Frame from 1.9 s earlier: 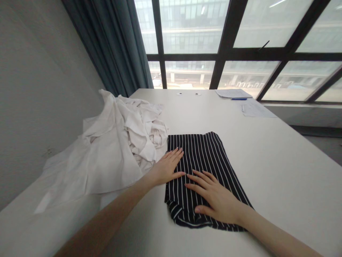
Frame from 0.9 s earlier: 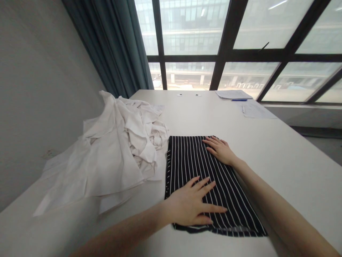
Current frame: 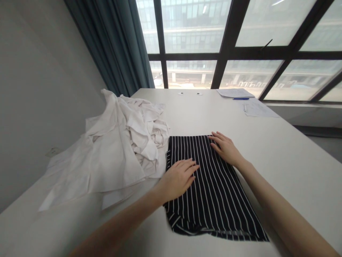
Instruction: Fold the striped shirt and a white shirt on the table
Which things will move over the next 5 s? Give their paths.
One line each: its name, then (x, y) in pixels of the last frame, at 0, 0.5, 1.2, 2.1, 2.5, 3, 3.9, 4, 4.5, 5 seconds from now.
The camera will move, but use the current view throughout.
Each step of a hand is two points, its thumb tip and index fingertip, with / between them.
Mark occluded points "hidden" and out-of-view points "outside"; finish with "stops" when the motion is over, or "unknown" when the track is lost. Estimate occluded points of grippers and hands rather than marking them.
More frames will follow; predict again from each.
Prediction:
left hand: (194, 177)/(200, 167) (185, 180)/(186, 161) (181, 177)/(186, 163) (181, 177)/(185, 165) unknown
right hand: (211, 144)/(207, 137) (209, 181)/(203, 167) (211, 179)/(204, 168) stops

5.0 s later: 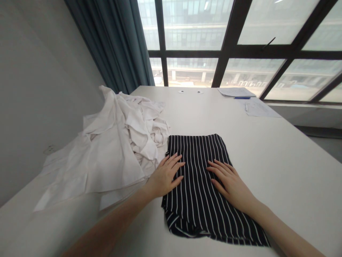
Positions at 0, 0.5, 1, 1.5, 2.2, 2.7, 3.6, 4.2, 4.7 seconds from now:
left hand: (181, 176)/(185, 164) (181, 176)/(185, 165) (181, 176)/(185, 165) (181, 176)/(185, 165) (181, 176)/(185, 165) (181, 177)/(186, 165) (171, 143)/(173, 137) (205, 207)/(209, 183) (208, 221)/(215, 192)

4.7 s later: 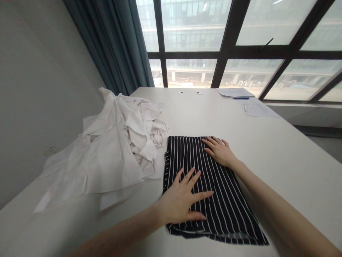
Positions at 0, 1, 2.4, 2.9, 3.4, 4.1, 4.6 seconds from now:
black shirt with white stripes: (203, 183) (203, 183) (215, 182) (258, 173) (297, 165) (301, 163) (301, 163)
left hand: (207, 221)/(214, 192) (187, 158)/(188, 146) (170, 189)/(178, 180) (173, 193)/(180, 183) (173, 193)/(181, 183) (173, 192)/(180, 183) (156, 156)/(160, 146)
right hand: (205, 148)/(202, 140) (201, 203)/(193, 183) (233, 163)/(228, 150) unknown

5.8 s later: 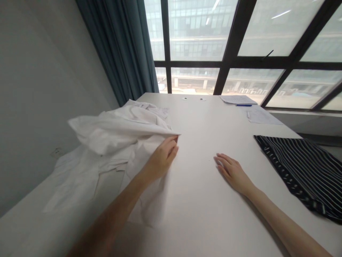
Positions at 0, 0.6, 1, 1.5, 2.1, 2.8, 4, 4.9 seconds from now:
white shirt: (136, 152) (141, 164) (139, 163) (140, 164) (154, 164) (176, 175) (176, 179) (178, 184)
left hand: (177, 147)/(178, 153) (148, 135)/(149, 132) (111, 134)/(88, 130) (122, 131)/(119, 133) (167, 147)/(175, 140) (201, 189)/(208, 193) (166, 144)/(175, 136) (181, 159)/(199, 152)

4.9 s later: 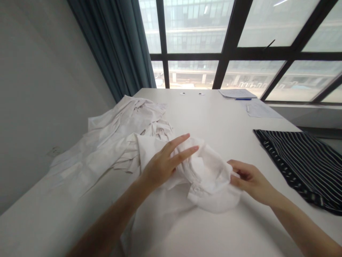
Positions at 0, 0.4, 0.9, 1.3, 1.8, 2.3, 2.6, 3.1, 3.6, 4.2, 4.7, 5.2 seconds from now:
white shirt: (176, 180) (179, 178) (180, 182) (180, 185) (180, 180) (178, 187) (176, 191) (179, 186) (180, 188) (181, 187) (182, 189) (180, 185)
left hand: (178, 156)/(196, 148) (176, 152)/(183, 132) (181, 159)/(194, 152) (177, 165)/(185, 162) (171, 149)/(178, 147) (193, 174)/(186, 172) (199, 176)/(193, 176) (193, 166)/(190, 141) (187, 165)/(191, 168) (185, 159)/(186, 168) (175, 157)/(178, 157) (182, 150)/(183, 135)
right hand: (227, 176)/(222, 177) (231, 163)/(227, 162) (237, 182)/(227, 150) (228, 169)/(224, 151) (230, 158)/(228, 149) (223, 167)/(220, 157) (212, 183)/(209, 168) (224, 166)/(227, 153) (220, 166)/(217, 165) (234, 159)/(234, 161) (252, 165)/(253, 166) (232, 159)/(229, 147)

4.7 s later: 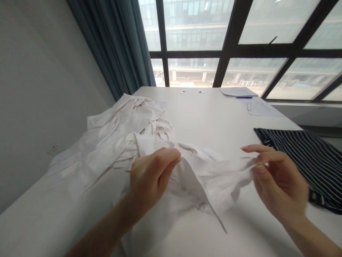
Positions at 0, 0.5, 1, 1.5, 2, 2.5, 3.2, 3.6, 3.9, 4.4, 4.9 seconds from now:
white shirt: (182, 188) (181, 185) (182, 190) (183, 193) (183, 194) (182, 186) (181, 182) (182, 182) (182, 183) (181, 177) (182, 178)
left hand: (176, 157)/(179, 157) (183, 149)/(183, 134) (200, 168)/(199, 156) (205, 176)/(196, 181) (212, 185)/(201, 187) (186, 158)/(179, 166) (181, 165)/(181, 152) (184, 162)/(181, 157) (184, 162)/(178, 162) (179, 147)/(178, 143) (166, 166)/(165, 171)
right hand: (254, 164)/(256, 165) (234, 158)/(230, 146) (220, 180)/(220, 181) (222, 182)/(219, 178) (219, 183)/(218, 187) (243, 149)/(226, 148) (237, 160)/(231, 159) (225, 170)/(221, 167) (229, 161)/(234, 167) (231, 165)/(227, 169) (237, 152)/(232, 154)

